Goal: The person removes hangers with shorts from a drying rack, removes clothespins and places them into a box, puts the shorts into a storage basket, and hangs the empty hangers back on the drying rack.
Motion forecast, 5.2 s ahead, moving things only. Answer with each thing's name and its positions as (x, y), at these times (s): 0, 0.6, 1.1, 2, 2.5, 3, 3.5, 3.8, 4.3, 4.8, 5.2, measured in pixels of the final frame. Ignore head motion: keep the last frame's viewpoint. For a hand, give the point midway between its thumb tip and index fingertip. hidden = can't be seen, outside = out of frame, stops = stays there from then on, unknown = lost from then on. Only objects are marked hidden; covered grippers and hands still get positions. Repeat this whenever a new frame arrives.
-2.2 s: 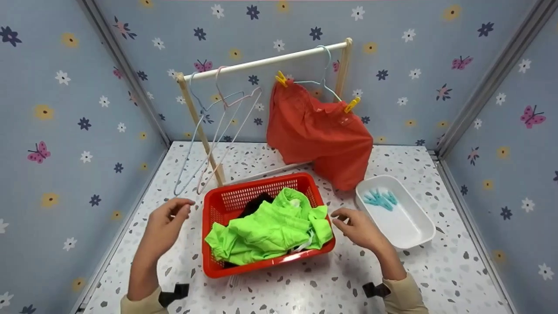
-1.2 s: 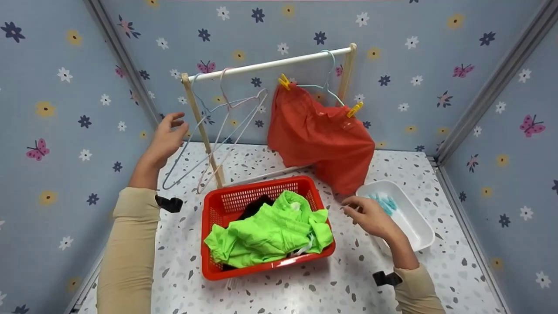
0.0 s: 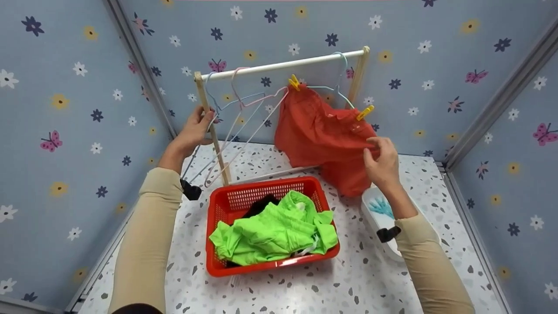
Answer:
red shorts: (326, 140) (325, 140) (322, 139) (336, 145) (345, 147) (354, 158) (358, 167) (358, 173) (334, 190) (319, 198) (313, 202)
teal wire hanger: (337, 89) (336, 89) (335, 89) (344, 92) (356, 91) (360, 99) (363, 111) (364, 113) (347, 128) (327, 148) (319, 153)
yellow clothespin: (364, 113) (365, 113) (363, 113) (376, 111) (390, 112) (401, 119) (415, 131) (422, 134) (409, 144) (387, 160) (379, 164)
yellow clothespin: (295, 82) (294, 82) (292, 81) (301, 87) (308, 87) (307, 98) (299, 113) (290, 117) (258, 140) (242, 163) (236, 168)
right hand: (359, 142) (361, 126) (355, 124) (367, 122) (381, 122) (391, 128) (403, 137) (408, 140) (392, 152) (374, 167) (366, 171)

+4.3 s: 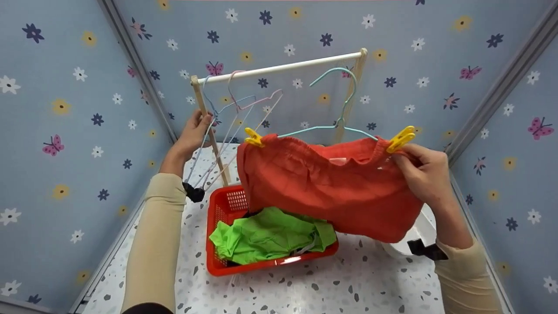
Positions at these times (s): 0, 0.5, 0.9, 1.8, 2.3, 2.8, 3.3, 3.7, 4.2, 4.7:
red shorts: (330, 187) (315, 195) (311, 199) (291, 200) (279, 205) (283, 212) (283, 228) (282, 234) stops
teal wire hanger: (340, 125) (321, 145) (314, 150) (295, 153) (287, 161) (291, 172) (295, 185) (298, 196) stops
yellow clothespin: (401, 139) (381, 155) (373, 160) (354, 161) (343, 168) (342, 177) (340, 192) (338, 202) (338, 206) (339, 208)
yellow clothespin: (254, 138) (238, 161) (233, 166) (209, 173) (202, 180) (209, 192) (221, 203) (223, 211) (225, 212) (225, 215)
left hand: (205, 112) (206, 112) (206, 112) (157, 159) (176, 191) (198, 198) (209, 208) (210, 212) stops
right hand: (386, 147) (368, 163) (361, 167) (343, 169) (331, 174) (332, 185) (329, 197) (325, 202) (333, 199) (337, 199)

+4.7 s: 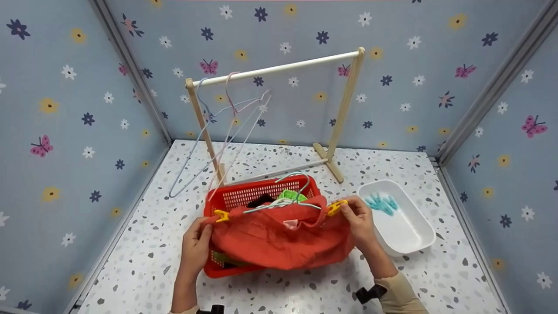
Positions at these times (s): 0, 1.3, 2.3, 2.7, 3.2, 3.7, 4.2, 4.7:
teal wire hanger: (296, 200) (296, 200) (296, 199) (298, 198) (302, 196) (303, 196) (302, 188) (310, 187)
yellow clothespin: (337, 208) (389, 192) (390, 179) (386, 186) (385, 189) (383, 200) stops
yellow clothespin: (221, 216) (222, 216) (223, 215) (226, 213) (229, 209) (230, 207) (232, 201) (242, 196)
left hand: (209, 216) (209, 217) (210, 217) (211, 216) (213, 212) (215, 210) (215, 209) (222, 207)
right hand: (334, 198) (386, 184) (385, 171) (382, 181) (383, 185) (386, 173) (385, 155) (378, 155)

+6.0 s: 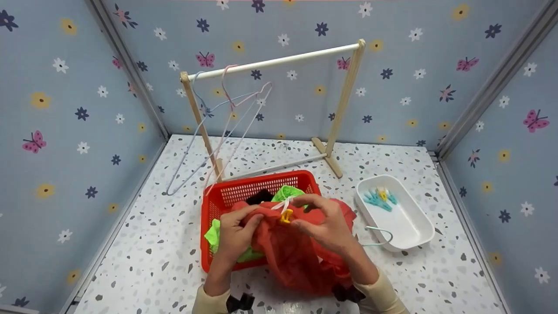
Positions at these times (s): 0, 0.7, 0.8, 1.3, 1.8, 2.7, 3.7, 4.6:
teal wire hanger: (366, 242) (355, 235) (355, 236) (356, 239) (357, 238) (340, 233) (340, 229) (338, 229)
yellow clothespin: (286, 216) (292, 210) (292, 210) (294, 216) (299, 212) (330, 204) (379, 195) (391, 188)
right hand: (286, 207) (287, 206) (286, 207) (290, 210) (299, 205) (330, 198) (377, 185) (388, 174)

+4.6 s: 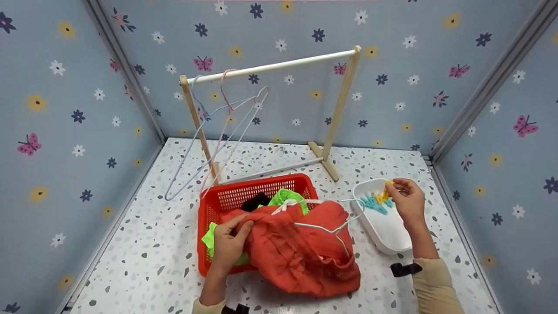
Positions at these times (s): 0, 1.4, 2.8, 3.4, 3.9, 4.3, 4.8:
red shorts: (302, 248) (300, 250) (299, 251) (295, 251) (294, 250) (292, 244) (295, 234)
teal wire hanger: (335, 231) (331, 230) (328, 233) (323, 234) (319, 227) (311, 213) (304, 195)
yellow clothespin: (386, 191) (370, 198) stops
left hand: (247, 214) (245, 217) (240, 220) (236, 224) (234, 225) (231, 222) (230, 208)
right hand: (383, 178) (371, 180) (360, 208) (335, 251) (336, 249) (341, 228) (336, 203)

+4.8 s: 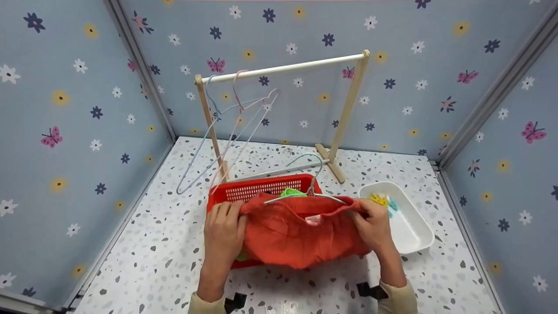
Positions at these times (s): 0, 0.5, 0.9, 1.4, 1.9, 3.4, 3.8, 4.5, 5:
red shorts: (301, 230) (290, 219) (280, 215) (268, 212) (264, 219) (274, 220) (275, 222) (276, 226) (280, 226)
teal wire hanger: (310, 193) (291, 179) (275, 172) (255, 174) (258, 182) (242, 182) (241, 181) (247, 183) (253, 182)
left hand: (239, 203) (225, 192) (223, 189) (228, 183) (232, 190) (218, 193) (218, 192) (223, 192) (230, 189)
right hand: (341, 202) (323, 185) (307, 178) (288, 174) (277, 182) (326, 186) (327, 191) (322, 195) (340, 182)

